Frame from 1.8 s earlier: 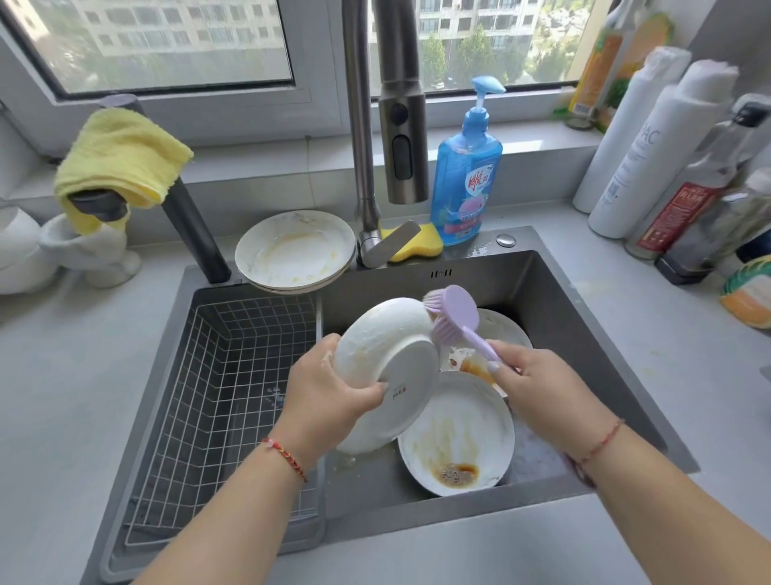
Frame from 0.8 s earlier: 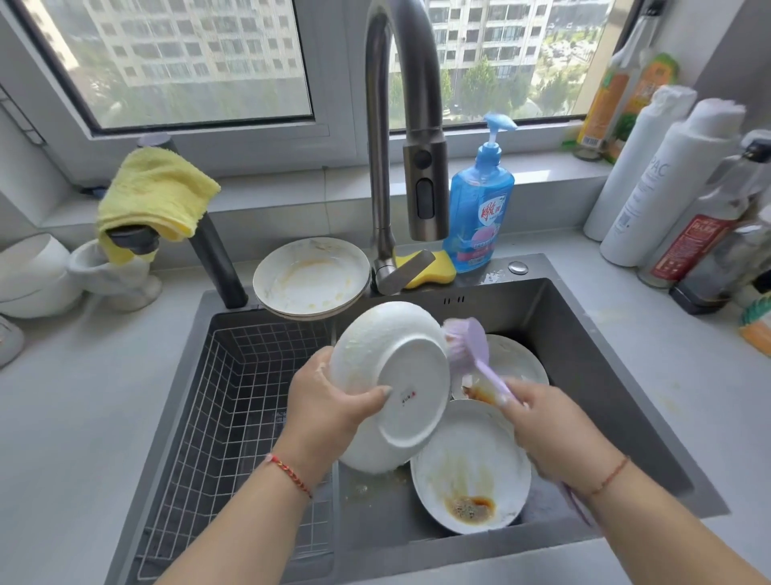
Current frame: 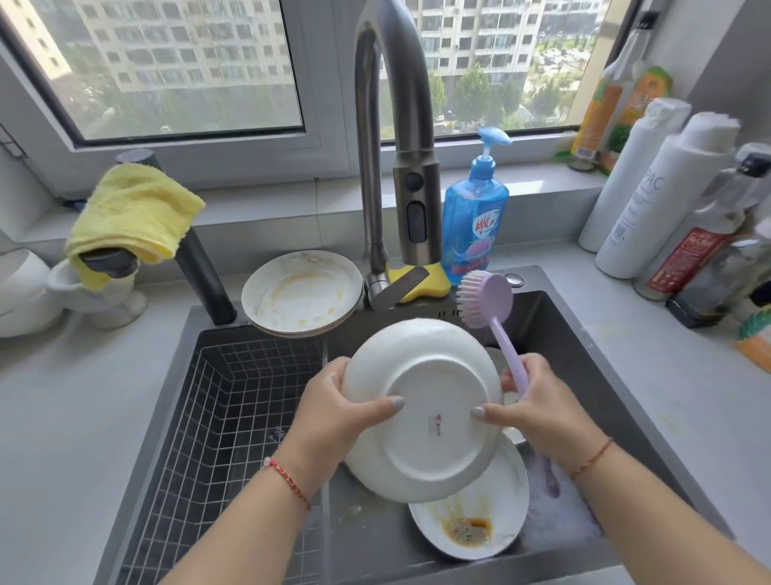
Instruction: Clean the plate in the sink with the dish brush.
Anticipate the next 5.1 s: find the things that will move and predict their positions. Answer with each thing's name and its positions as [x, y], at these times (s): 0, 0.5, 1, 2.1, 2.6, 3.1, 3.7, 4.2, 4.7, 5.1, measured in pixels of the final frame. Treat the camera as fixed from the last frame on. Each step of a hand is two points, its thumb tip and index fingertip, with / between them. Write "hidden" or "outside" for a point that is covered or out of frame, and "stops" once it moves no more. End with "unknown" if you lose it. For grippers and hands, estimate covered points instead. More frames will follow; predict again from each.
purple dish brush: [502, 338] [490, 346] [403, 419] [483, 441] [481, 451] [480, 359] [490, 382] [479, 390] [416, 444] [407, 421]
white embossed plate: [422, 410] [401, 410] [396, 440] [369, 436] [388, 413] [409, 441] [384, 406] [375, 421] [355, 420] [362, 433]
left hand: [408, 407]/[378, 379] [399, 414]/[372, 391] [389, 412]/[372, 383] [367, 448]/[334, 420] [390, 444]/[342, 395] [398, 459]/[364, 400] [379, 422]/[350, 391] [375, 431]/[344, 406] [354, 416]/[328, 376] [355, 424]/[333, 381]
right hand: [467, 412]/[499, 369] [502, 378]/[499, 378] [430, 469]/[397, 418] [499, 469]/[476, 466] [444, 443]/[443, 441] [455, 444]/[475, 377] [514, 405]/[485, 381] [494, 399]/[460, 390] [453, 484]/[427, 424] [439, 449]/[405, 407]

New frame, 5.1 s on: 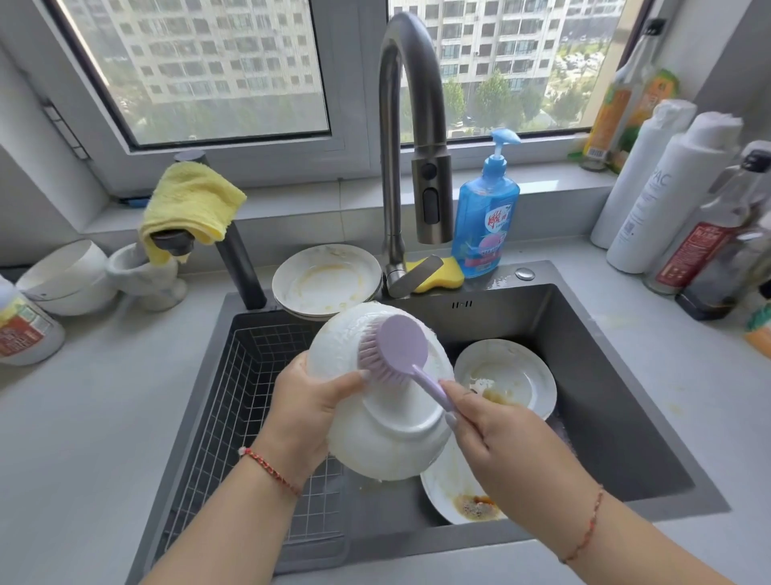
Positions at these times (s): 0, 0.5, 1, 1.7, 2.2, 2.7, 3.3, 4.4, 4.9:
purple dish brush: [420, 375] [430, 360] [431, 356] [442, 391] [460, 385] hidden hidden [538, 405] [580, 408]
white embossed plate: [381, 393] [375, 393] [372, 385] [341, 371] [330, 346] [315, 242] [321, 267] [326, 276] [326, 276]
white plate with brown sauce stain: [454, 482] [454, 482] [454, 482] [454, 482] [454, 482] [454, 482] [454, 482] [454, 482] [483, 453]
left hand: [375, 382]/[355, 351] [373, 380]/[348, 349] [369, 374]/[344, 345] [325, 361]/[315, 335] [321, 337]/[300, 313] [324, 270]/[294, 266] [334, 293]/[326, 291] [389, 345]/[400, 334] [435, 429]/[441, 421]
right hand: [448, 401]/[419, 362] [454, 384]/[425, 349] [456, 379]/[429, 352] [466, 420]/[432, 383] [485, 409]/[459, 370] unknown

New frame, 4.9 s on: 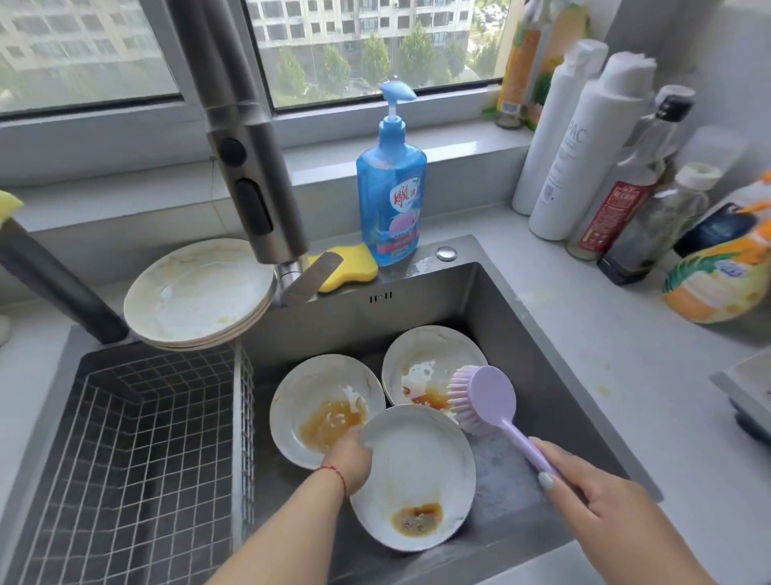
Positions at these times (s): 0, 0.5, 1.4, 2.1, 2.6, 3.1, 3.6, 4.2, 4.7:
purple dish brush: [508, 428] [519, 427] [397, 525] [328, 490] [371, 532] [433, 460] [401, 412] [433, 506] [393, 560]
white plate with brown sauce stain: [413, 476] [424, 472] [379, 463] [335, 464] [337, 462] [342, 469] [360, 489] [309, 484] [339, 492]
left hand: [364, 447]/[372, 434] [378, 433]/[393, 437] [307, 433]/[334, 431] [276, 421]/[298, 434] [279, 418]/[303, 416] [277, 415]/[306, 420] [292, 432]/[319, 427] [259, 431]/[267, 411] [278, 425]/[293, 407]
right hand: [539, 464]/[519, 426] [550, 464]/[533, 430] [414, 535]/[391, 528] [338, 498]/[308, 484] [393, 531]/[403, 554] [449, 469]/[434, 460] [429, 438]/[410, 412] [465, 517]/[457, 530] [434, 565]/[390, 560]

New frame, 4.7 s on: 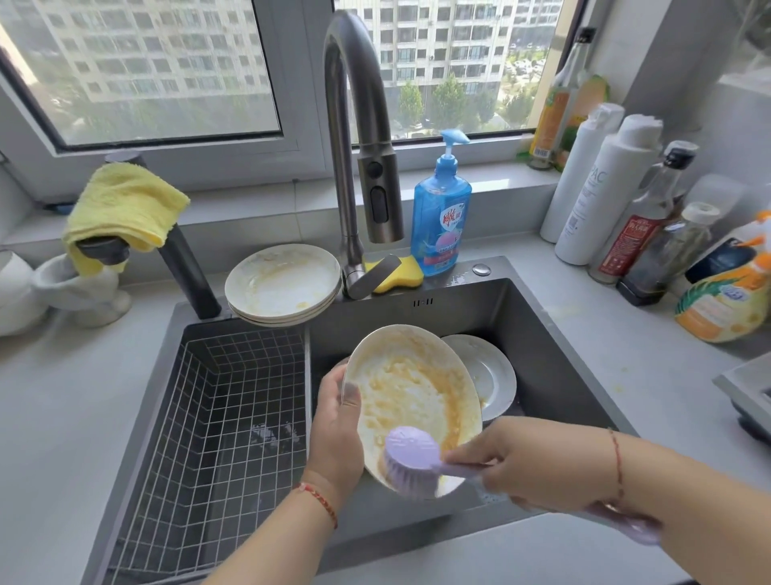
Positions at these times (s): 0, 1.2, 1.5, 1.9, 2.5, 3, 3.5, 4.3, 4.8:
purple dish brush: [446, 468] [459, 360] [504, 371] [501, 383] [492, 411] [466, 369] [472, 361] [478, 385] [486, 373]
white plate with brown sauce stain: [412, 408] [416, 403] [408, 394] [419, 397] [415, 424] [397, 403] [397, 400] [384, 367] [395, 369]
left hand: [358, 371]/[365, 364] [354, 368]/[374, 374] [337, 366]/[355, 363] [351, 367]/[374, 374] [397, 503]/[411, 460] [398, 414]/[371, 398] [394, 414]/[372, 396] [385, 377]/[352, 352] [382, 385]/[346, 348]
right hand: [477, 470]/[442, 471] [476, 377]/[461, 351] [485, 388]/[511, 412] [478, 413]/[473, 412] [465, 436]/[464, 431] [485, 389]/[463, 360] [492, 377]/[467, 349] [465, 395]/[463, 415] [447, 386]/[462, 395]

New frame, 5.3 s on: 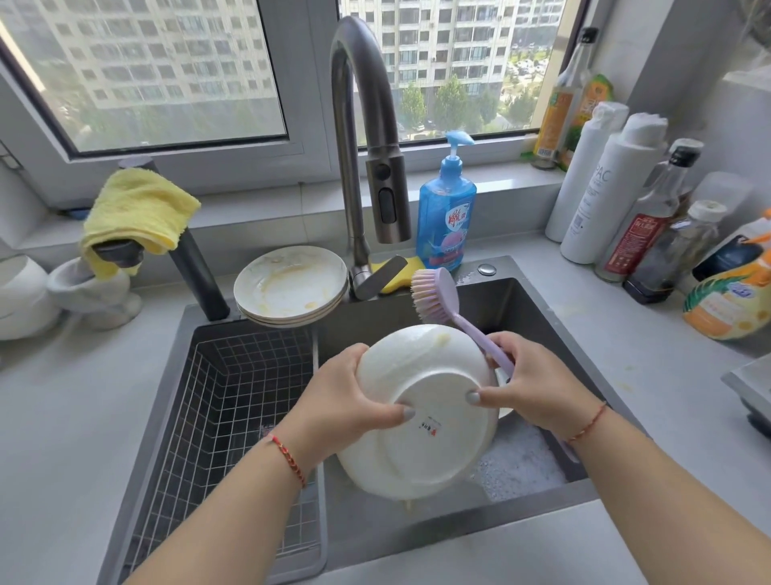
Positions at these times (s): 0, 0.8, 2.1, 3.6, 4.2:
purple dish brush: [470, 329] [421, 354] [477, 376] [471, 355] [471, 365]
white plate with brown sauce stain: [419, 411] [391, 392] [378, 348] [385, 370] [377, 376]
left hand: [415, 413]/[391, 372] [384, 388]/[364, 370] [382, 360]/[347, 327] [382, 388]/[356, 370] [376, 390]/[347, 375]
right hand: [463, 399]/[469, 352] [449, 396]/[414, 359] [450, 379]/[461, 400] [484, 368]/[463, 354] [489, 375]/[472, 381]

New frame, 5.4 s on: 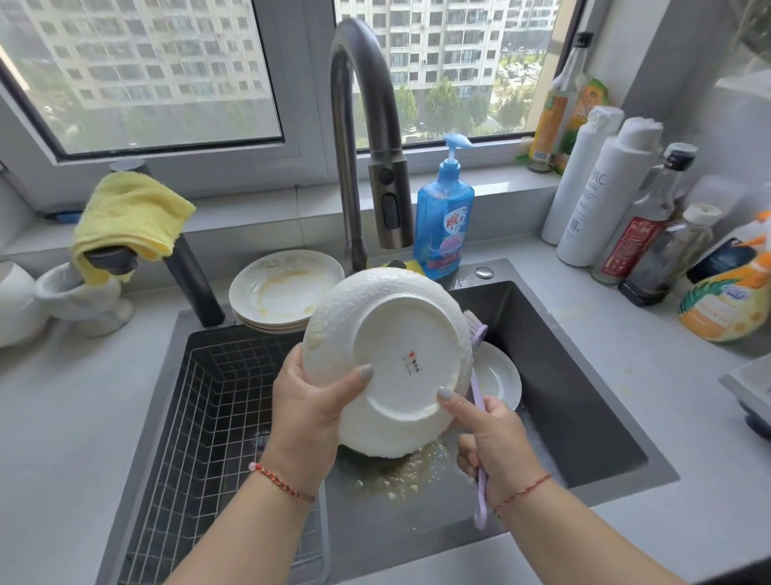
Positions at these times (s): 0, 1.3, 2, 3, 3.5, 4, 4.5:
purple dish brush: [476, 388] [418, 352] [433, 351] [414, 392] [449, 324] [404, 404] [458, 336]
white plate with brown sauce stain: [388, 362] [381, 392] [365, 388] [349, 364] [360, 380] [338, 352] [375, 392]
left hand: [376, 375]/[343, 333] [377, 396]/[354, 376] [359, 378]/[328, 353] [348, 360]/[323, 334] [333, 365]/[337, 339] [318, 342]/[312, 329] [359, 393]/[353, 346]
right hand: [439, 389]/[449, 401] [443, 393]/[408, 358] [456, 385]/[433, 340] [453, 413]/[410, 381] [478, 339]/[453, 325] [435, 447]/[416, 412] [484, 361]/[460, 348]

